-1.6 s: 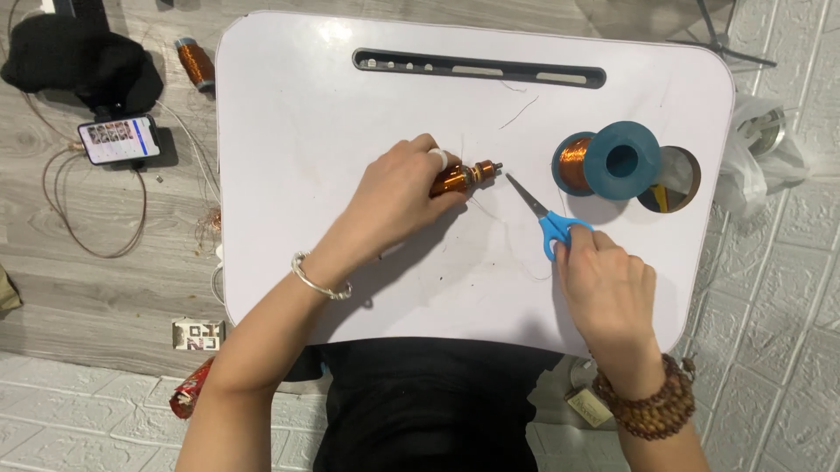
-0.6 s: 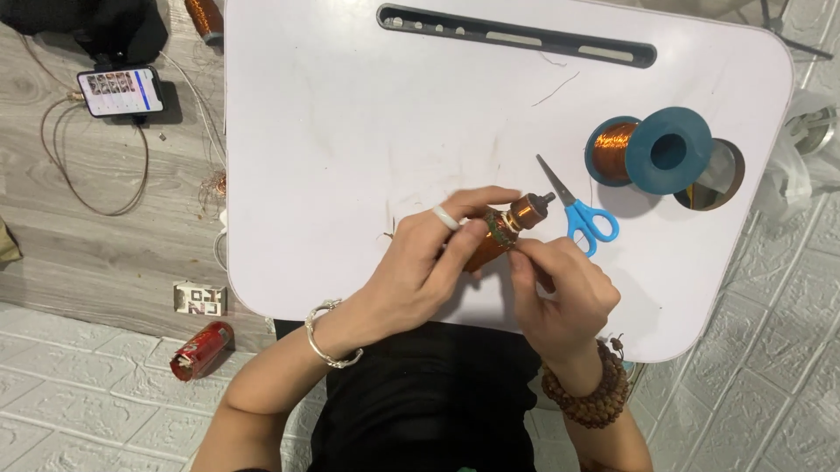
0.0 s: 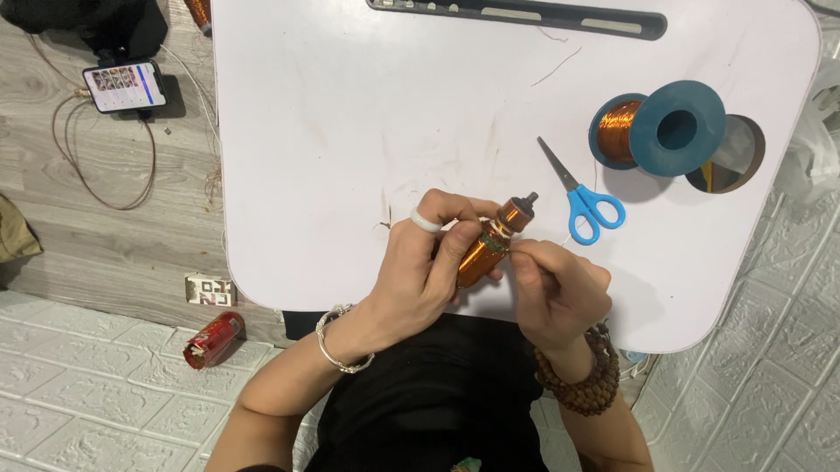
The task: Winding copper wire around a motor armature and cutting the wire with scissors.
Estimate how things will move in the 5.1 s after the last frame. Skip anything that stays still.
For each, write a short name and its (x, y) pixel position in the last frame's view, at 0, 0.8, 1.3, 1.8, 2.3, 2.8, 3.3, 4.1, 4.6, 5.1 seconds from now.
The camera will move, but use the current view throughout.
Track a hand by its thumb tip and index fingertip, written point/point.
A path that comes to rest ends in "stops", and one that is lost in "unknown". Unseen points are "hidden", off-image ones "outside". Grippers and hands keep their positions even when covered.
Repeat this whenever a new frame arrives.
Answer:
copper-wound motor armature: (487, 250) (485, 261) (483, 256) (488, 265) (487, 266) (478, 264) (493, 245) (501, 265) (504, 259) (520, 256)
left hand: (470, 224)/(485, 214) (463, 239)/(478, 229) (468, 243)/(471, 238) (469, 260)/(482, 253) (480, 269)/(485, 254) (484, 283)/(493, 220) (507, 268)/(509, 208) (502, 270)/(530, 247) (521, 278)/(531, 224) (531, 272)/(536, 228)
right hand: (526, 251)/(515, 251) (537, 258)/(521, 257) (524, 280)/(558, 240) (502, 270)/(522, 216) (501, 275)/(520, 225) (506, 275)/(527, 236) (519, 263)/(524, 249) (566, 273)/(558, 267) (581, 291)/(586, 274) (553, 265)/(546, 257)

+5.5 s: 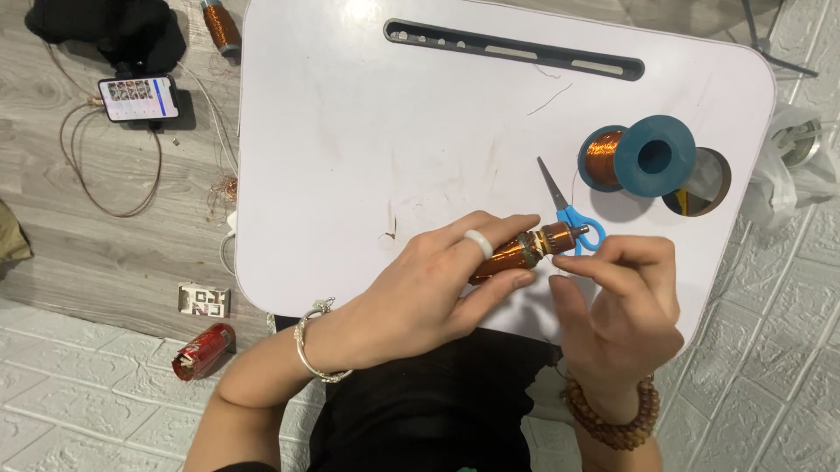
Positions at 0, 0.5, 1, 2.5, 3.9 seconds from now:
copper-wound motor armature: (512, 256) (556, 240) (667, 158) (656, 151) (716, 117)
left hand: (527, 284)/(534, 215) (552, 279)/(586, 175) (670, 234)/outside (749, 200)/(833, 53) (703, 125)/(671, 108)
right hand: (561, 270)/(567, 253) (575, 243)/(598, 251) (716, 217)/(794, 140) (691, 168)/(750, 150) (775, 111)/(782, 97)

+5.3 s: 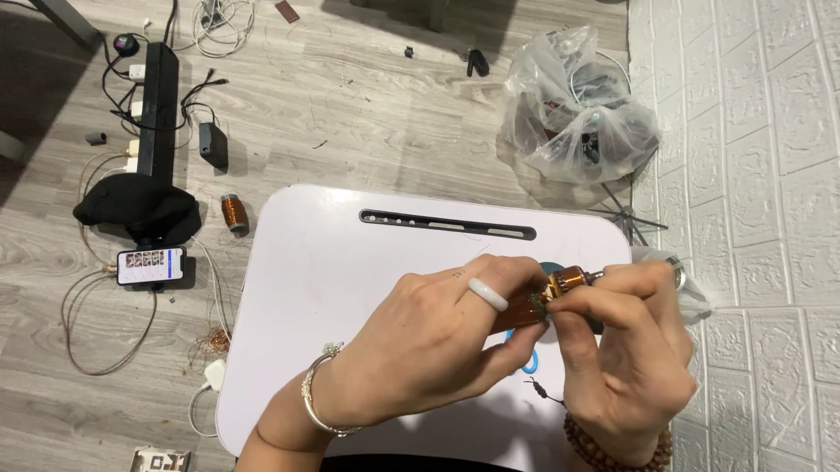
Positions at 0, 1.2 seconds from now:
copper-wound motor armature: (524, 303) (513, 285)
left hand: (534, 328)/(530, 274) (528, 295)/(516, 259)
right hand: (564, 308)/(562, 297) (531, 305)/(550, 312)

